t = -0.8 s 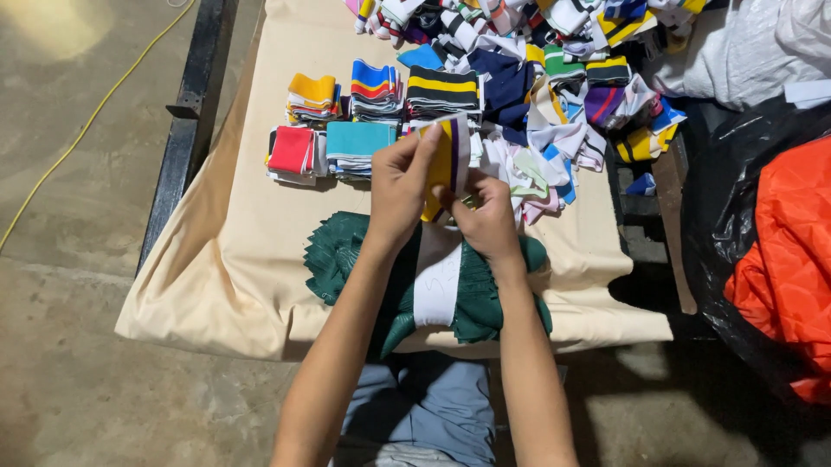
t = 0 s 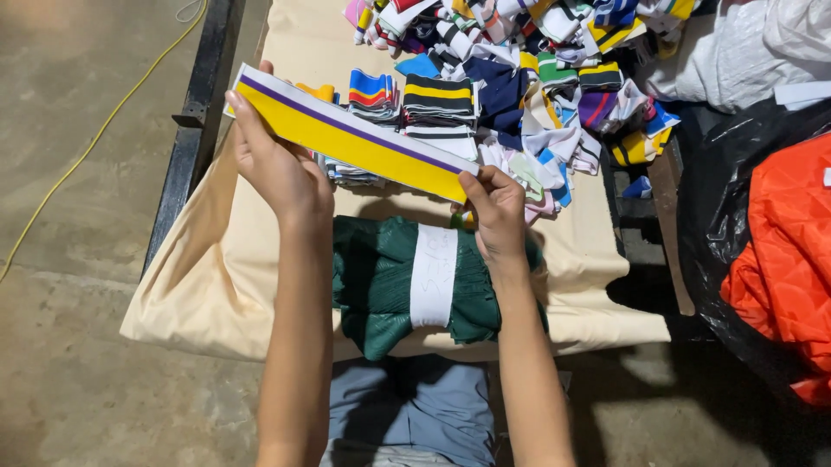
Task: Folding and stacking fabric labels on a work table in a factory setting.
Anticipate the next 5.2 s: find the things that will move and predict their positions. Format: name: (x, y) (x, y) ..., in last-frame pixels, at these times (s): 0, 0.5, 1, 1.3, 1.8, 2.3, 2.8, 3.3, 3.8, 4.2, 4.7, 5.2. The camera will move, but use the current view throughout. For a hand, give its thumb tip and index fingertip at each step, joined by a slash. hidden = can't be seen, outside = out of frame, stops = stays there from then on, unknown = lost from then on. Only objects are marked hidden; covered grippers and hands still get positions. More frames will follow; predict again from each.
yellow, purple and white striped fabric strip: (353, 137) (459, 199) (465, 195) (464, 193) (453, 188) (447, 159) (454, 195) (463, 186) (421, 177) (432, 190) (451, 193) (454, 192)
left hand: (234, 99)/(254, 73) (457, 175)/(460, 149) (464, 196)/(471, 166) (459, 201)/(470, 167) (472, 205)/(469, 167) (424, 185)/(438, 225) (394, 160)/(395, 125) (429, 183)/(455, 223) (398, 165)/(427, 152) (413, 173)/(424, 137) (458, 199)/(465, 158) (442, 191)/(449, 153)
right hand: (461, 175)/(464, 179) (474, 175)/(463, 189) (477, 166)/(465, 187) (479, 167)/(465, 184) (468, 164)/(463, 175) (456, 147)/(450, 158) (469, 175)/(459, 185) (491, 187)/(478, 190) (458, 179)/(452, 197) (457, 186)/(453, 204) (464, 182)/(457, 200) (468, 184)/(459, 201)

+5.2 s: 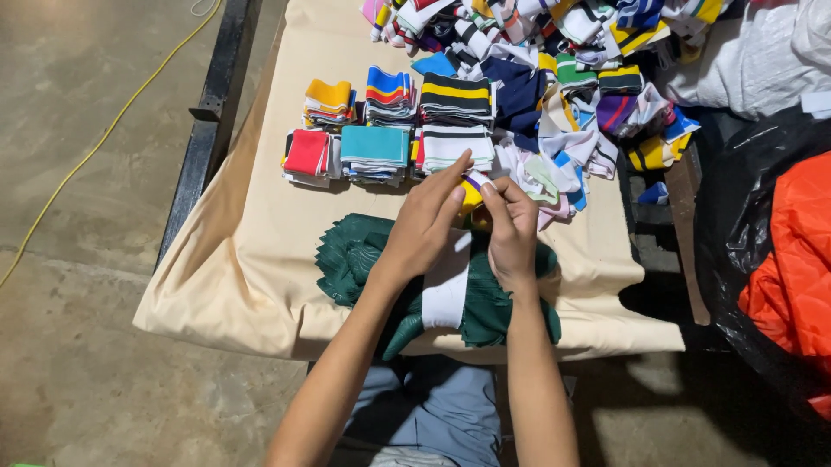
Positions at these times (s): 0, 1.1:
yellow, purple and white striped fabric strip: (473, 191) (390, 174)
left hand: (462, 189)/(470, 151) (377, 181)/(360, 161)
right hand: (487, 183)/(477, 200) (401, 161)/(408, 153)

